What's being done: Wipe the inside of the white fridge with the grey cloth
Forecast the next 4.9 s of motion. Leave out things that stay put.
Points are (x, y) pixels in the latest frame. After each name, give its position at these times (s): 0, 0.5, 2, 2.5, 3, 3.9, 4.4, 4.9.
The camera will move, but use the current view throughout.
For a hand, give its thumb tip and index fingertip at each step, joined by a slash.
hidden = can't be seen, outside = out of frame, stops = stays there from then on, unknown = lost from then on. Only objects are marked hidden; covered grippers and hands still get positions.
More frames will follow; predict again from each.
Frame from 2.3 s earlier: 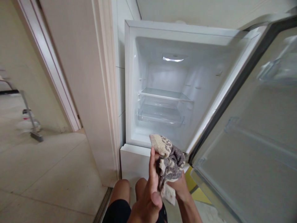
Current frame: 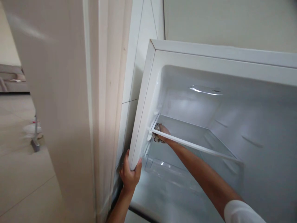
grey patterned cloth: (158, 133) (159, 123) (173, 127) (168, 135) (160, 146) hidden hidden (196, 137)
right hand: (154, 133)/(155, 128) (159, 125)/(159, 122) (176, 123)/(175, 124) unknown

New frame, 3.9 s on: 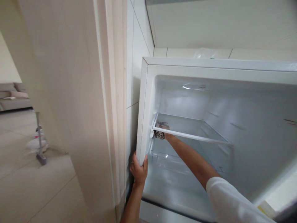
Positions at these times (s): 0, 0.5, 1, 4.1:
grey patterned cloth: hidden hidden (194, 129) (205, 139)

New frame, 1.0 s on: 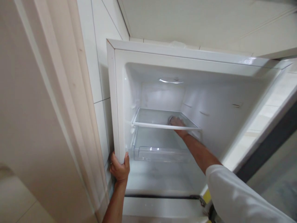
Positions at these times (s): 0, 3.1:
grey patterned cloth: (173, 121) (182, 128)
right hand: (173, 122)/(171, 121) (186, 128)/(185, 124)

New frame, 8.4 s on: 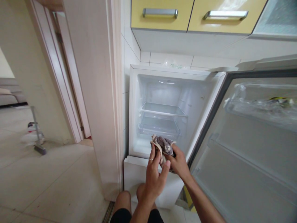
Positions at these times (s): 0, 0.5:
left hand: (168, 162)/(160, 146) (171, 168)/(158, 147)
right hand: (165, 151)/(162, 146) (171, 156)/(160, 146)

